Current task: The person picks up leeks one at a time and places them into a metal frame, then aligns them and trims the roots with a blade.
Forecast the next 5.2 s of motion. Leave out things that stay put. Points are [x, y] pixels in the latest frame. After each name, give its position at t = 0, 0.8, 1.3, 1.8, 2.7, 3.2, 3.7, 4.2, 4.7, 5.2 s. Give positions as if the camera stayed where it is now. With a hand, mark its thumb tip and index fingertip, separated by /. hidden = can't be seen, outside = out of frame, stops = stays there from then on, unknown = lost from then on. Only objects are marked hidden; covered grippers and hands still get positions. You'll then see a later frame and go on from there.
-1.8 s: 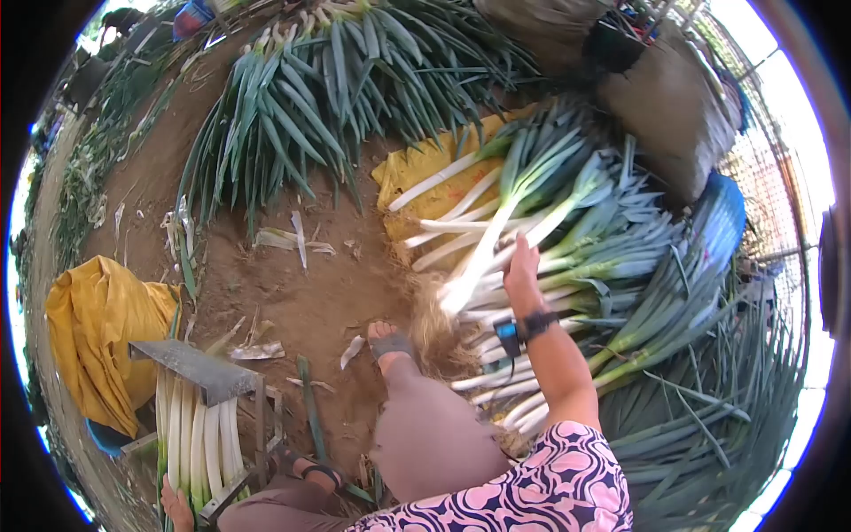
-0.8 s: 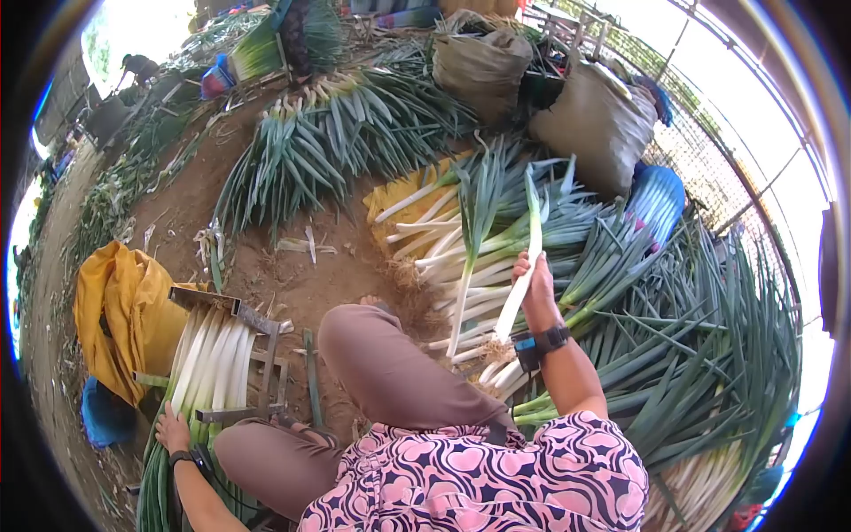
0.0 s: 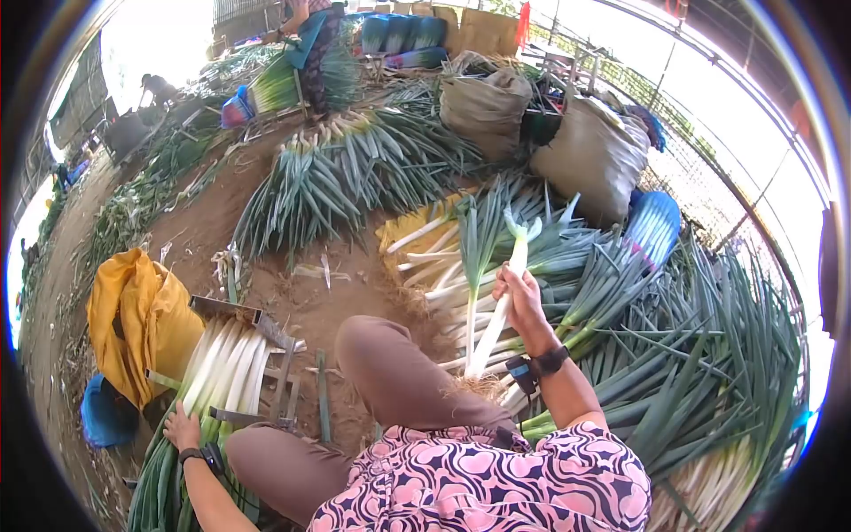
leek with bushy roots: [519, 255] [588, 238] hidden hidden hidden hidden hidden hidden hidden hidden
long leek with fanned leaves: [473, 287] [473, 287] [473, 287] [473, 287] [474, 293] [489, 248] [476, 212] [286, 194] [122, 393] [172, 404]
right hand: [506, 269]/[506, 266] [598, 223]/[586, 228] unknown

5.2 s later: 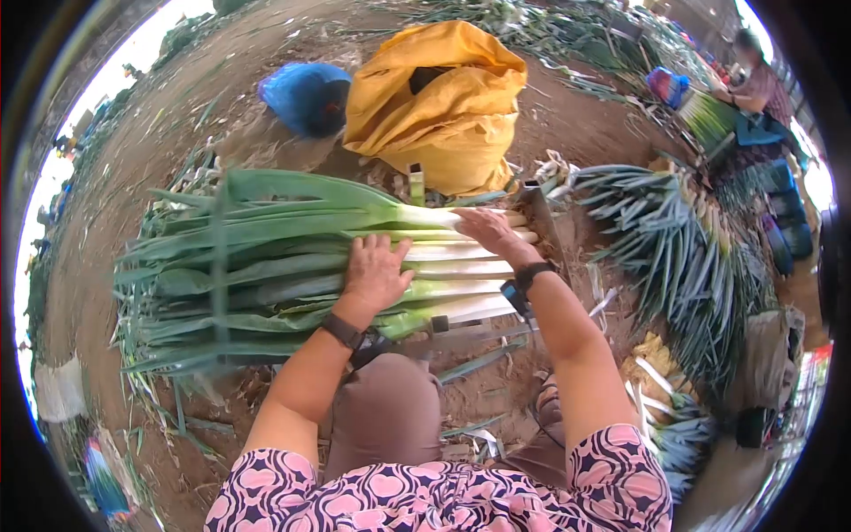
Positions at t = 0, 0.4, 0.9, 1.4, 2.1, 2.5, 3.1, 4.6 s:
long leek with fanned leaves: [392, 214] [382, 229] [364, 231] [337, 241] [360, 234] [384, 234] stops
left hand: [410, 273]/[406, 241] [411, 275]/[409, 242] [400, 243]/[392, 242] [344, 218]/[317, 225] [269, 214]/[249, 222] [338, 240]/[326, 221] [341, 234]/[322, 225] [329, 225]/[310, 213]
right hand: [456, 229]/[453, 211] [450, 232]/[450, 225] [452, 237]/[452, 235] [452, 237]/[453, 235] [458, 242]/[459, 238] [460, 246]/[464, 241] [474, 244]/[473, 238] [643, 427]/[636, 432]

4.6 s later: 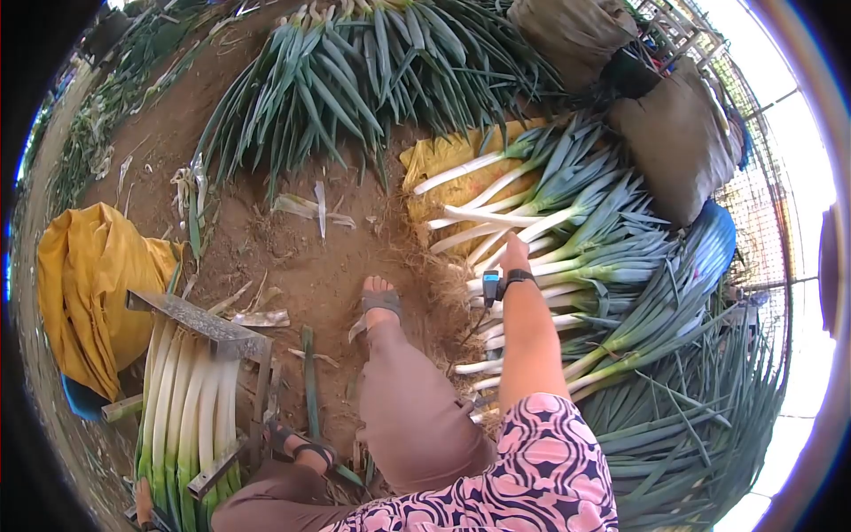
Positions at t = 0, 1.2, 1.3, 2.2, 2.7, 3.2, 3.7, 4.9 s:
slender leek with long leaves: [548, 222] [687, 323] [682, 335] [90, 473] [135, 446] [141, 438] [142, 447] [151, 447]
left hand: [148, 480]/[145, 478] [145, 472]/[137, 467] [145, 472]/[138, 468] [147, 481]/[146, 483] [146, 484]/[140, 481] [150, 486]/[147, 484] [150, 489]/[148, 494] [148, 468]/[142, 461]
right hand: [507, 230]/[511, 236] [626, 342]/[612, 332] [616, 349]/[606, 338] [97, 443]/[84, 429] [140, 408]/[133, 393] [144, 416]/[142, 402] [152, 425]/[145, 412] [154, 419]/[147, 406]

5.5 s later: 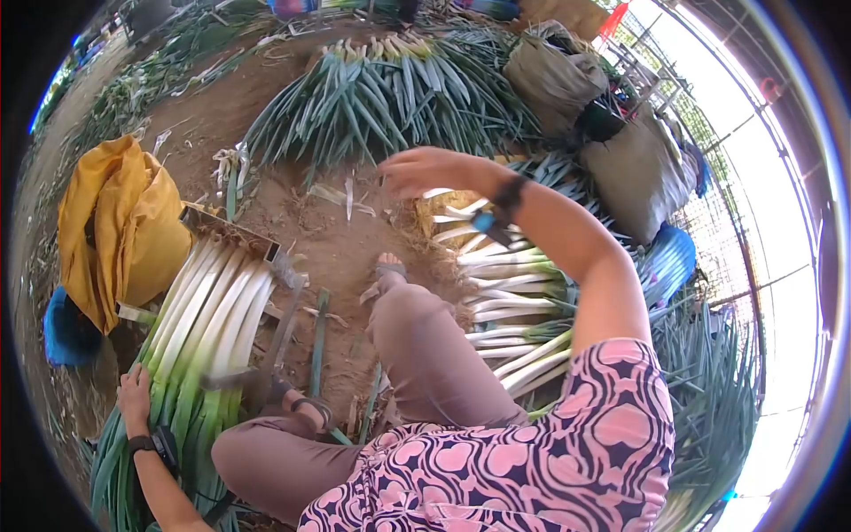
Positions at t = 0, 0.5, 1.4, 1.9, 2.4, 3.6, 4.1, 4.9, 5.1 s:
thick leek with white stalk: hidden [525, 223] [573, 235] [584, 294] [542, 284] hidden [120, 375] [133, 367] [135, 368]
left hand: [143, 375]/[136, 368] [137, 377]/[133, 371] [138, 371]/[132, 369] [143, 367]/[135, 364] [144, 370]/[135, 366] [144, 373]/[136, 373] [147, 370]/[137, 368] [145, 374]/[142, 383] [145, 375]/[143, 386]
right hand: [395, 180]/[385, 181] [485, 225]/[491, 224] [563, 277]/[564, 275] [582, 368]/[575, 349] [530, 304]/[530, 312] [85, 346]/[57, 312] [156, 307]/[140, 306] [162, 305]/[158, 298] [165, 308]/[160, 299]

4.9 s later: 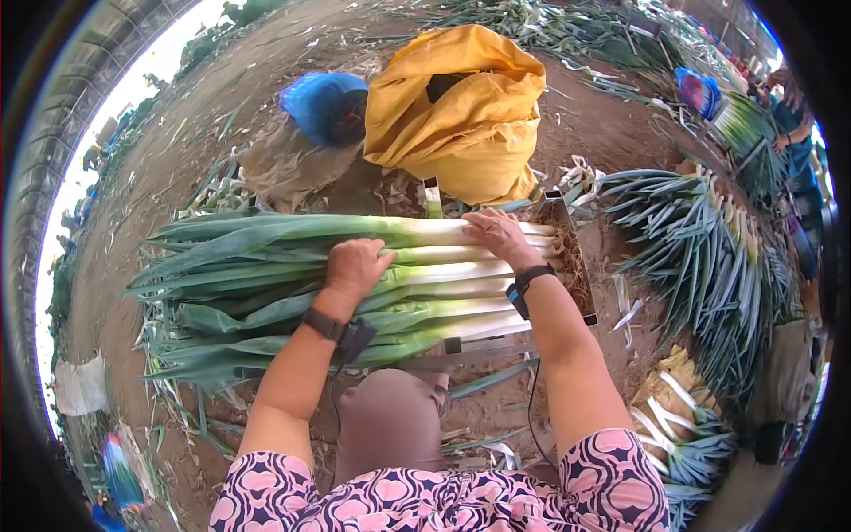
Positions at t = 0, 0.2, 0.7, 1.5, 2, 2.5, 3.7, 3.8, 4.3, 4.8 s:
left hand: [394, 255]/[378, 253] [393, 256]/[377, 256] [403, 232]/[381, 232] [393, 229]/[381, 224] [383, 224]/[377, 217] [381, 216]/[370, 214] unknown
right hand: [466, 230]/[465, 217] [465, 234]/[465, 220] [465, 237]/[467, 226] [505, 273]/[506, 252] [666, 461]/[664, 463] [637, 459]/[630, 464] [635, 460]/[631, 465] [644, 462]/[639, 467] [630, 462]/[626, 478] [638, 453]/[638, 456]

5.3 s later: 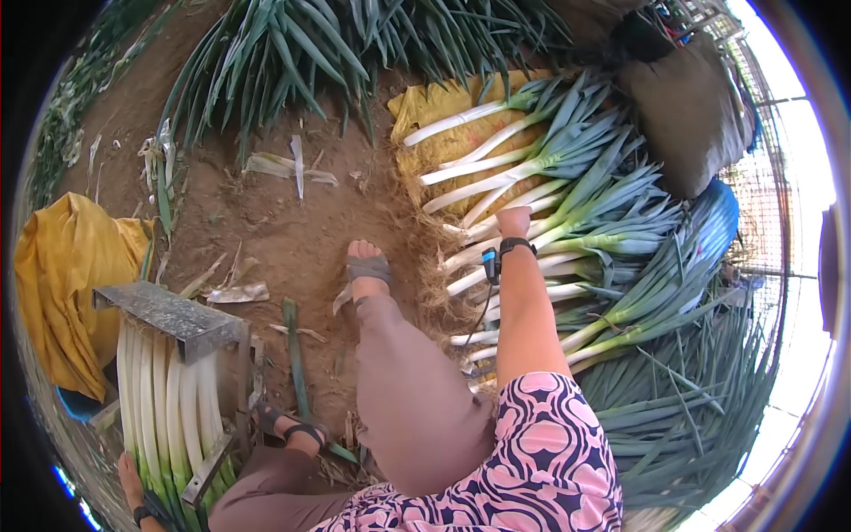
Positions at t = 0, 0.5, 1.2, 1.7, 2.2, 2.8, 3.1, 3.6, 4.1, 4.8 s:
leek with pale green neck: [552, 223] [553, 224] [605, 226] hidden hidden [121, 495] [116, 482] [115, 464] stops
right hand: [501, 211]/[515, 212] [512, 233]/[536, 223] [589, 234]/[589, 241] unknown

